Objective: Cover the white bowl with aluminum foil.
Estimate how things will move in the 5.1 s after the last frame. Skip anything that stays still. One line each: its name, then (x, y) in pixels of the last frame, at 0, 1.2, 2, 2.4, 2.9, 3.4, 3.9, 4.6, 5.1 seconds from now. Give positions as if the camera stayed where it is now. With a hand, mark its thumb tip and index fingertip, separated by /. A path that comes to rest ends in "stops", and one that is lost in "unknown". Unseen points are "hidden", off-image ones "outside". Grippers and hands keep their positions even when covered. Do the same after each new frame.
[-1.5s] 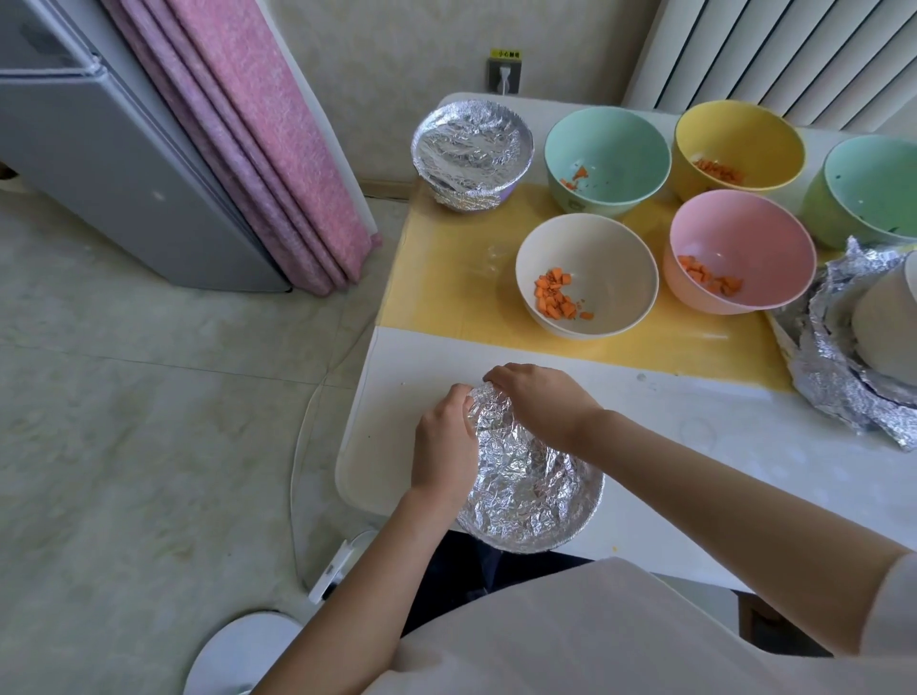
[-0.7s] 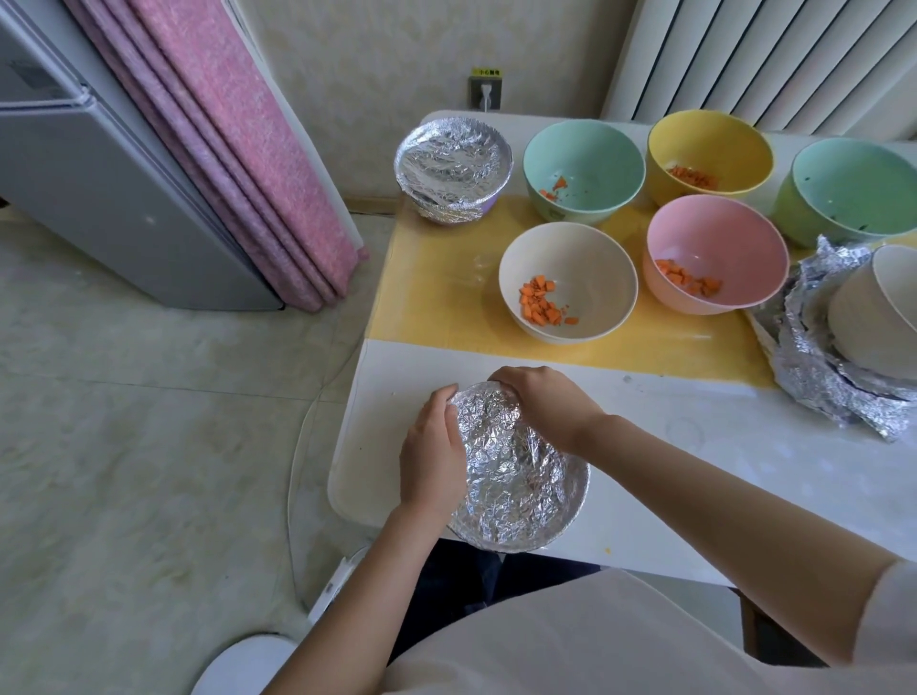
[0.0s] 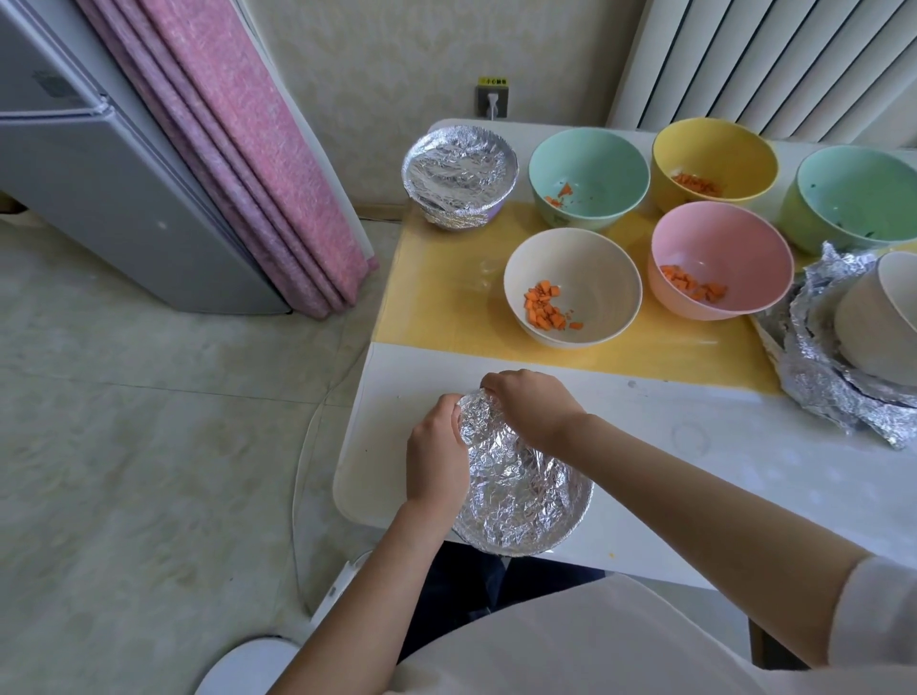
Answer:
white bowl covered with aluminum foil: (513, 473) (522, 467) (520, 470) (525, 471) (526, 469) (525, 473) (529, 474) (529, 479) (495, 437)
left hand: (447, 406)/(457, 397) (452, 420)/(459, 383) (459, 402)/(470, 389) (456, 419)/(469, 391) (460, 401)/(473, 391) (459, 411)/(476, 385) (458, 420)/(471, 397) (467, 406)/(478, 399) (449, 397)/(469, 367)
right hand: (512, 391)/(486, 383) (507, 378)/(492, 379) (518, 381)/(498, 382) (497, 384)/(488, 389) (531, 390)/(506, 392) (520, 384)/(491, 374) (501, 385)/(488, 384) (512, 393)/(516, 403) (508, 383)/(485, 362)

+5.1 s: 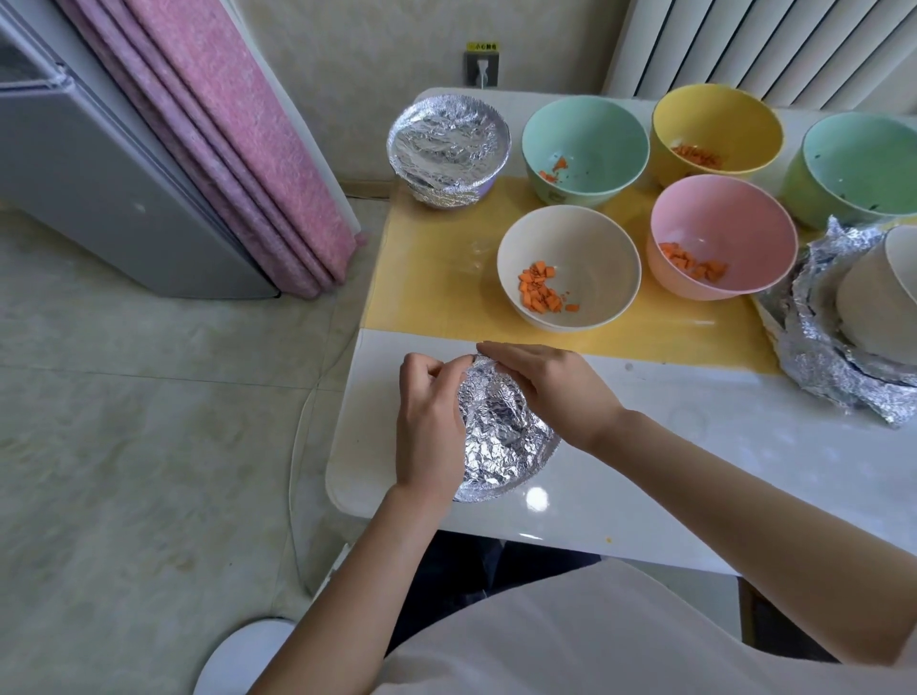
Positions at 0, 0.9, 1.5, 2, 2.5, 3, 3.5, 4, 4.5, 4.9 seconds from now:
white bowl covered with aluminum foil: (490, 427) (495, 433) (514, 458) (521, 467) (523, 470) (523, 464) (522, 467) (525, 468) (524, 472) (524, 477)
left hand: (442, 387)/(462, 355) (438, 389)/(469, 353) (454, 382)/(471, 371) (457, 393)/(451, 383) (458, 394)/(453, 388) (475, 389)/(482, 364) (462, 395)/(471, 382) (461, 398)/(465, 397) stops
right hand: (503, 372)/(478, 350) (486, 360)/(473, 345) (491, 364)/(476, 366) (509, 379)/(475, 372) (505, 384)/(470, 376) (506, 378)/(492, 372) (504, 379)/(494, 387) (508, 377)/(494, 368) (527, 387)/(508, 384) (502, 387)/(486, 384)

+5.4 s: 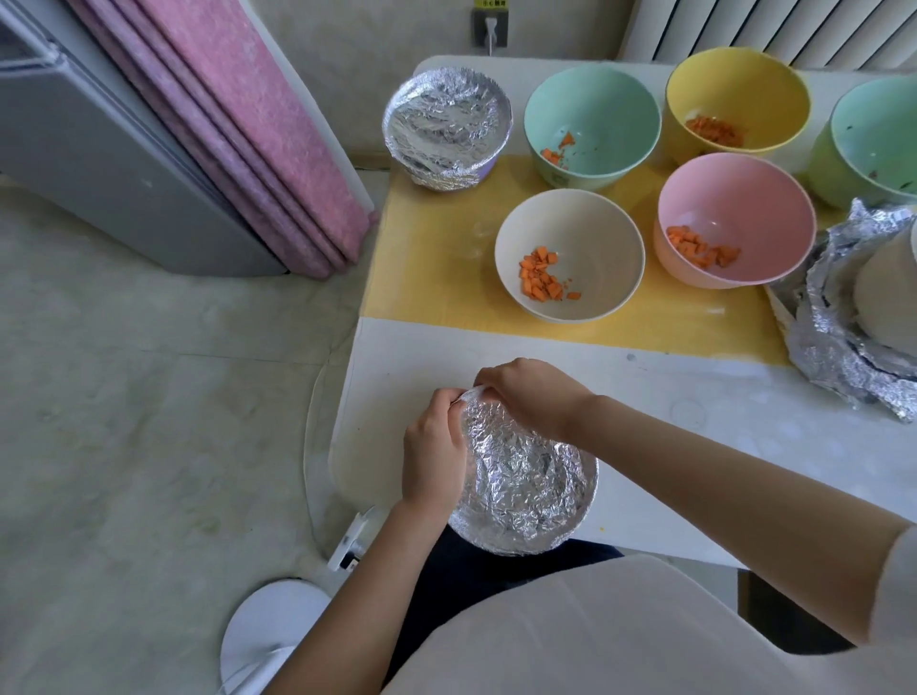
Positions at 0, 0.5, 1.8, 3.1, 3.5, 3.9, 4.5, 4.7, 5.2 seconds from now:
white bowl covered with aluminum foil: (517, 470) (521, 475) (554, 497) (549, 496) (556, 503) (564, 507) (572, 505) (580, 499) (582, 503)
left hand: (454, 401)/(459, 397) (454, 408)/(458, 403) (481, 434)/(479, 434) (468, 442)/(475, 429) (476, 446)/(482, 434) (483, 449)/(491, 438) (493, 445)/(496, 445) (498, 451)/(504, 441) (501, 448)/(500, 448)
right hand: (494, 386)/(475, 384) (490, 389)/(471, 392) (519, 407)/(505, 406) (531, 404)/(517, 408) (530, 417)/(512, 415) (525, 421)/(500, 421) (543, 420)/(515, 422) (562, 414)/(533, 413) (548, 421)/(510, 416)

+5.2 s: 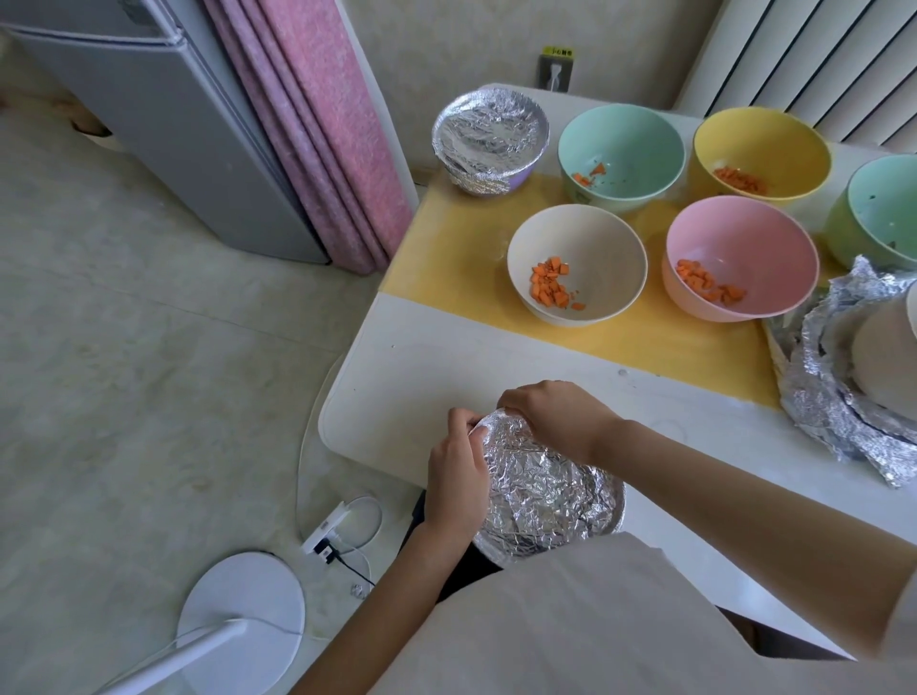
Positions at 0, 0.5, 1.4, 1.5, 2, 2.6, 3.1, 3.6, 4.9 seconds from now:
white bowl covered with aluminum foil: (545, 490) (544, 485) (529, 480) (524, 478) (513, 466) (515, 464) (516, 467) (527, 473) (532, 472)
left hand: (478, 421)/(478, 423) (480, 416)/(479, 417) (478, 403)/(482, 397) (467, 405)/(472, 405) (450, 412)/(463, 388) (458, 419)/(483, 382) (466, 408)/(491, 378) (490, 399)/(496, 392) (474, 407)/(482, 401)
right hand: (529, 410)/(495, 399) (539, 408)/(501, 398) (509, 397)/(490, 383) (516, 388)/(508, 380) (518, 385)/(509, 387) (519, 387)/(506, 379) (546, 398)/(504, 379) (544, 408)/(506, 381) (534, 392)/(513, 382)

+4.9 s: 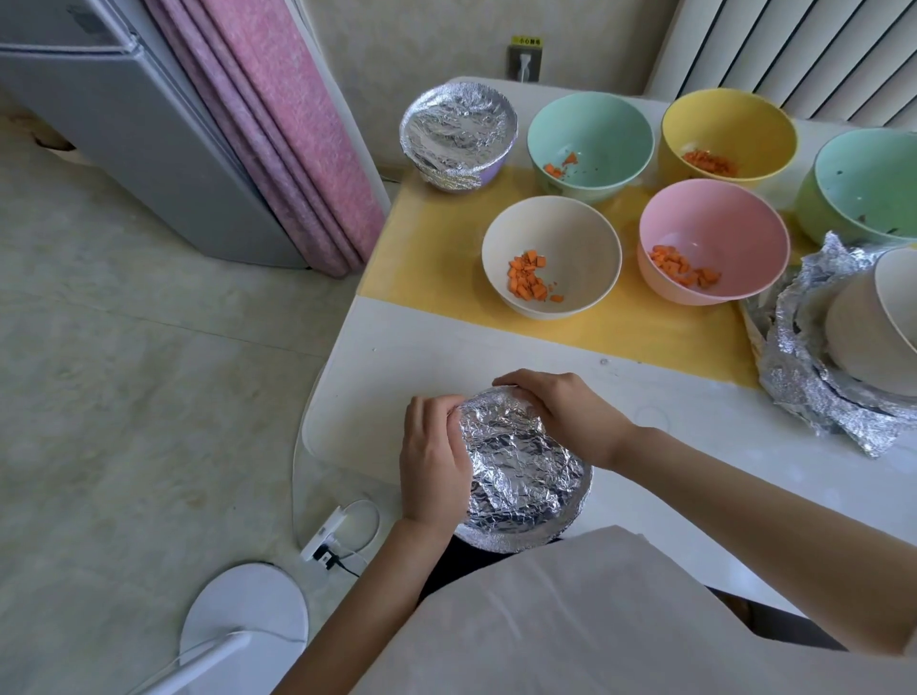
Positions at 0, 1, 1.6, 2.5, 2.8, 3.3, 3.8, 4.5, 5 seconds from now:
left hand: (454, 408)/(463, 400) (461, 404)/(467, 399) (468, 412)/(483, 392) (463, 399)/(469, 395) (469, 403)/(476, 399) (475, 403)/(485, 389) (458, 405)/(462, 385) (445, 420)/(463, 393) (453, 407)/(463, 389)
right hand: (514, 388)/(494, 380) (532, 394)/(505, 382) (511, 390)/(488, 383) (541, 396)/(508, 384) (515, 391)/(492, 381) (531, 399)/(481, 378) (528, 391)/(495, 378) (521, 398)/(471, 382) (522, 383)/(499, 380)

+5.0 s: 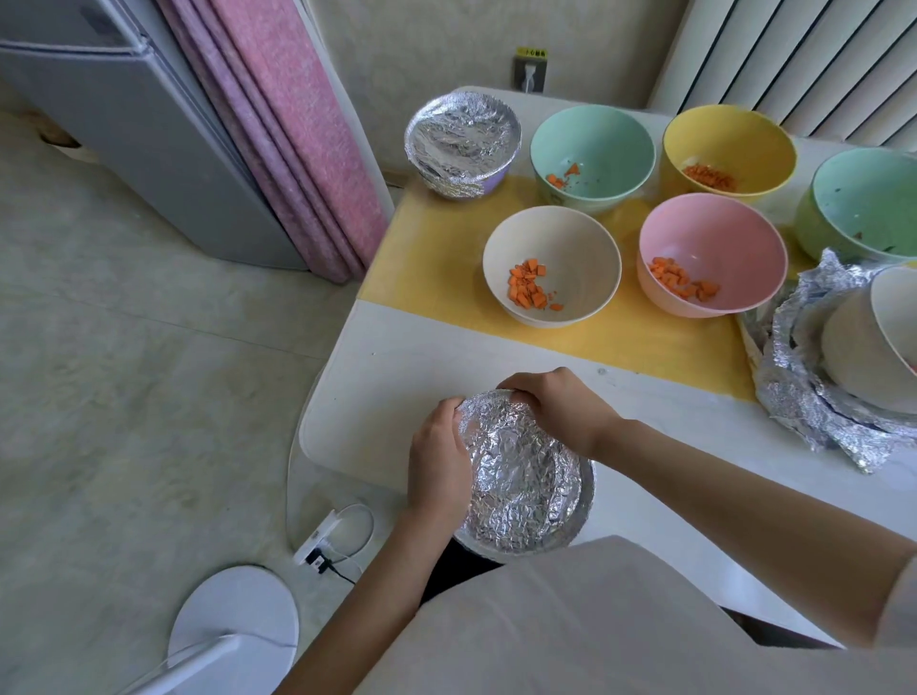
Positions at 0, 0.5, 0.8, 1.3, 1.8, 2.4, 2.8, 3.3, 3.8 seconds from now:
left hand: (451, 413)/(461, 395) (456, 416)/(466, 399) (452, 425)/(462, 400) (453, 411)/(463, 408) (444, 416)/(453, 411) (454, 421)/(470, 397) (447, 414)/(459, 392) (435, 410)/(443, 394) (440, 406)/(448, 404)
right hand: (520, 391)/(498, 388) (500, 396)/(478, 392) (517, 397)/(492, 393) (512, 393)/(492, 387) (522, 395)/(496, 381) (512, 401)/(491, 402) (520, 386)/(497, 380) (530, 377)/(512, 370) (536, 381)/(518, 376)

